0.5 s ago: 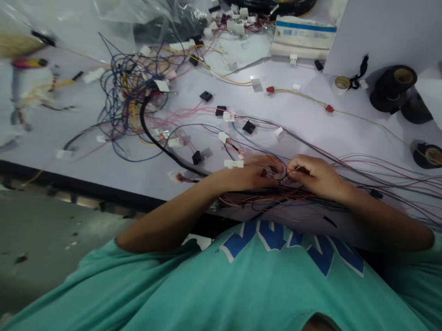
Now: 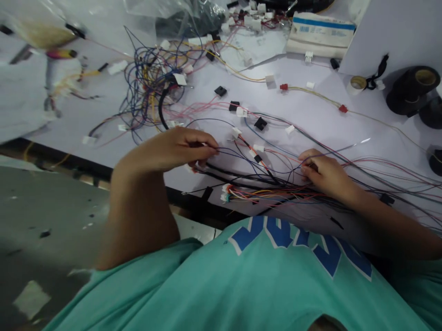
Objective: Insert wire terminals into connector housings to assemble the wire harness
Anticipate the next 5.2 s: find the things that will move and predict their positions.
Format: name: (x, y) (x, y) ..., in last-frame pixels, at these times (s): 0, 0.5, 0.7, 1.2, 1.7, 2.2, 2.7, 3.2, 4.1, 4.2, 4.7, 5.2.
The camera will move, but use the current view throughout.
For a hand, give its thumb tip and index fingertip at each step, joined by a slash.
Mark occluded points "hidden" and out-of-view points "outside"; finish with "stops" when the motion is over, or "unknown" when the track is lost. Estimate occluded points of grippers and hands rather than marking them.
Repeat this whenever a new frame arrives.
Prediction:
white and orange connector with wires: (226, 188) (226, 188) (226, 188) (226, 188) (226, 188) (226, 188) (226, 188) (224, 187) (219, 182) stops
thin wire with small white connector: (209, 147) (185, 151) (180, 145) (200, 139) (218, 142) (222, 143) hidden hidden hidden hidden hidden hidden
left hand: (217, 154)/(218, 157) (209, 159)/(200, 151) (205, 155)/(197, 149) (216, 146)/(212, 139) (233, 150)/(228, 145) (230, 152)/(228, 147) (237, 144)/(227, 120) (234, 191)/(242, 186) (221, 190)/(226, 178) (221, 191)/(226, 178) (225, 191)/(225, 181) (225, 192)/(226, 180)
right hand: (303, 168)/(297, 165) (344, 125)/(347, 110) (326, 127)/(322, 123) (253, 142)/(257, 151) (269, 145)/(286, 153) (277, 51)/(298, 55) (288, 37)/(290, 33) (242, 171)/(239, 178) (242, 178)/(250, 185) (239, 183)/(249, 188) (239, 185)/(246, 188) (239, 183)/(244, 186)

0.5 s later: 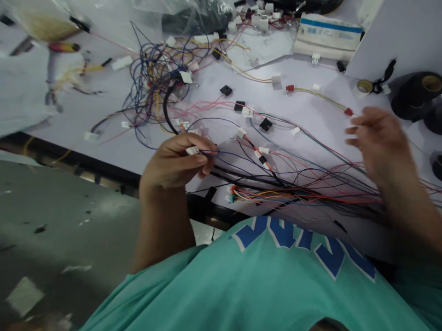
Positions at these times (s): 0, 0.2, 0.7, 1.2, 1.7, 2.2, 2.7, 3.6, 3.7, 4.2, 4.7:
white and orange connector with wires: (231, 189) (231, 189) (231, 189) (231, 189) (231, 189) (231, 189) (229, 187) (225, 183) stops
thin wire with small white connector: (193, 151) (190, 146) (207, 139) (223, 142) (228, 144) hidden hidden hidden hidden hidden hidden
left hand: (217, 160)/(208, 151) (214, 156)/(204, 149) (222, 147)/(218, 140) (238, 150)/(233, 145) (236, 152)/(233, 147) (242, 144)/(233, 120) (238, 192)/(246, 187) (227, 191)/(232, 179) (227, 192)/(231, 179) (231, 192)/(230, 181) (231, 193)/(231, 181)
right hand: (350, 129)/(353, 114) (334, 131)/(329, 126) (259, 143)/(263, 152) (275, 147)/(292, 155) (293, 55)/(313, 60) (302, 41)/(305, 38) (248, 172)/(244, 178) (248, 179)/(255, 187) (245, 184)/(255, 189) (244, 186)/(251, 189) (245, 184)/(249, 187)

